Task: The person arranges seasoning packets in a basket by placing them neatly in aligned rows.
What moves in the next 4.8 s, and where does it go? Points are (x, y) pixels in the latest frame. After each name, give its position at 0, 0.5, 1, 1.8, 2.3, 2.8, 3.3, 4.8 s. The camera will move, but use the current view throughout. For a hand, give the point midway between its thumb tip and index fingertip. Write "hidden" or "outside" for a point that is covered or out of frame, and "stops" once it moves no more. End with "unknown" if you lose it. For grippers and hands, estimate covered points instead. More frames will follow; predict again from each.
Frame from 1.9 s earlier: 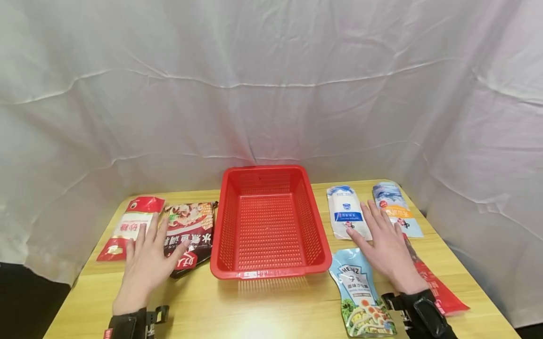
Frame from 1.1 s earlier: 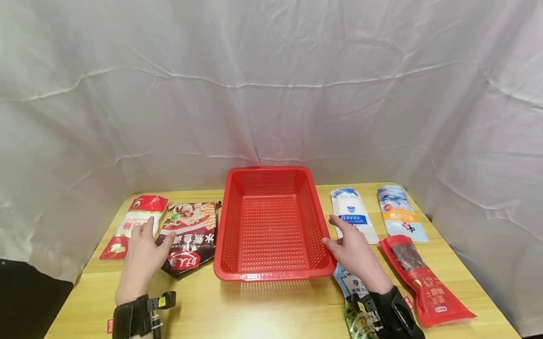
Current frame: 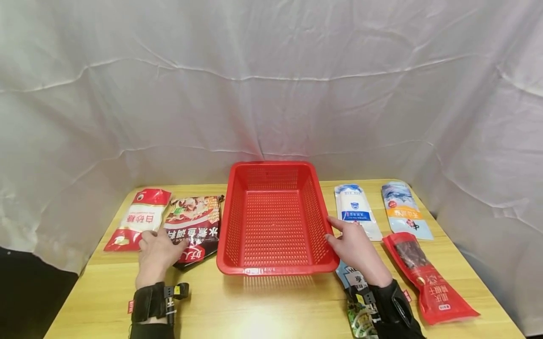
dark red fish seasoning packet: (193, 227) (193, 226) (194, 226) (196, 221) (195, 224) (194, 221) (186, 215) (213, 194)
left hand: (176, 237) (181, 241) (184, 238) (183, 231) (176, 222) (174, 214) (166, 206) (189, 185)

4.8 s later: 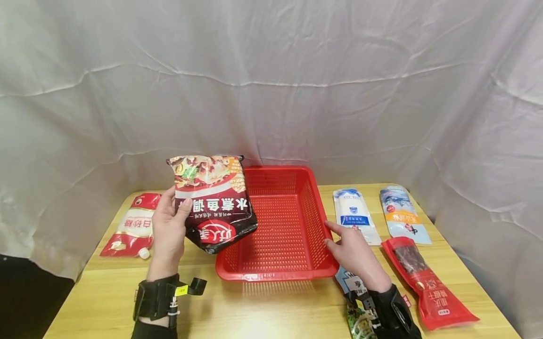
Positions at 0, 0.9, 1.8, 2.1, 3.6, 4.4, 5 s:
dark red fish seasoning packet: (212, 199) (254, 217) (269, 227) (270, 227) (285, 197) (276, 206) (249, 203)
left hand: (188, 189) (229, 201) (247, 209) (247, 208) (256, 207) (249, 210) (230, 201)
right hand: (326, 231) (327, 215) (298, 208) (301, 209) (325, 202) (304, 210) (305, 207)

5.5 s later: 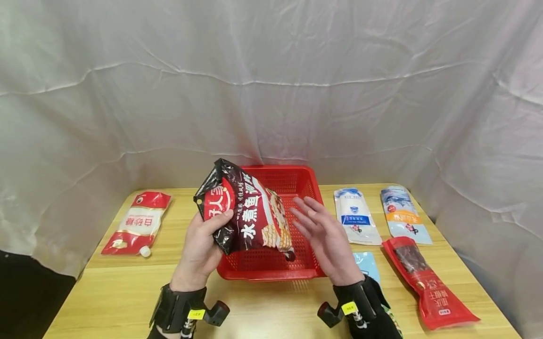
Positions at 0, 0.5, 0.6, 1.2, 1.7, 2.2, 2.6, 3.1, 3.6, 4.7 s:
dark red fish seasoning packet: (247, 212) (260, 227) (261, 229) (265, 240) (265, 225) (271, 201) (273, 191) (268, 193) (270, 197) (273, 206)
left hand: (232, 202) (242, 211) (242, 211) (239, 212) (226, 196) (235, 196) (264, 217) (264, 218) (260, 222) (261, 223)
right hand: (310, 203) (307, 208) (304, 209) (299, 224) (305, 216) (312, 207) (312, 206) (305, 208) (312, 202) (303, 187)

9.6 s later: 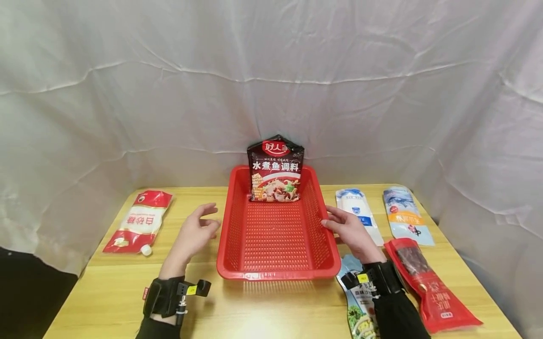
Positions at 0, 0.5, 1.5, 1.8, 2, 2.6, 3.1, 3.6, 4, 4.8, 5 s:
red and white sugar pouch with spout: (140, 221) (140, 221) (140, 221) (147, 221) (148, 220) (148, 221) (150, 222) (151, 221) (156, 221) (172, 203) (180, 202)
left hand: (219, 213) (173, 196) (136, 203) (140, 213) (143, 218) (141, 221) (145, 219) (142, 217) (145, 212) (155, 193) (162, 190)

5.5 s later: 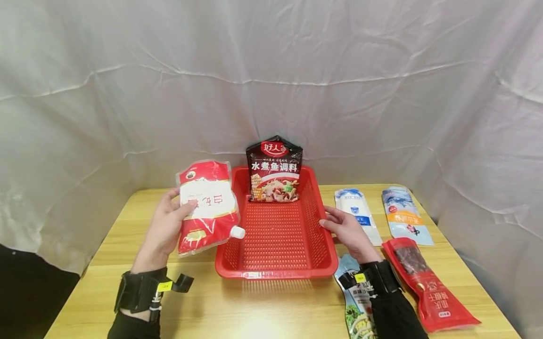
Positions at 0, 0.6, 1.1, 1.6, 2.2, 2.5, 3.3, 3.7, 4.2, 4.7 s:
red and white sugar pouch with spout: (207, 206) (245, 212) (261, 221) (274, 232) (287, 248) (288, 248) (291, 233) (293, 225) (294, 213) (290, 213)
left hand: (190, 193) (228, 198) (245, 203) (262, 213) (278, 223) (278, 223) (274, 220) (265, 211) (260, 207) (272, 216)
right hand: (323, 213) (323, 212) (333, 202) (317, 207) (313, 212) (313, 212) (324, 204) (332, 201) (336, 199) (331, 201)

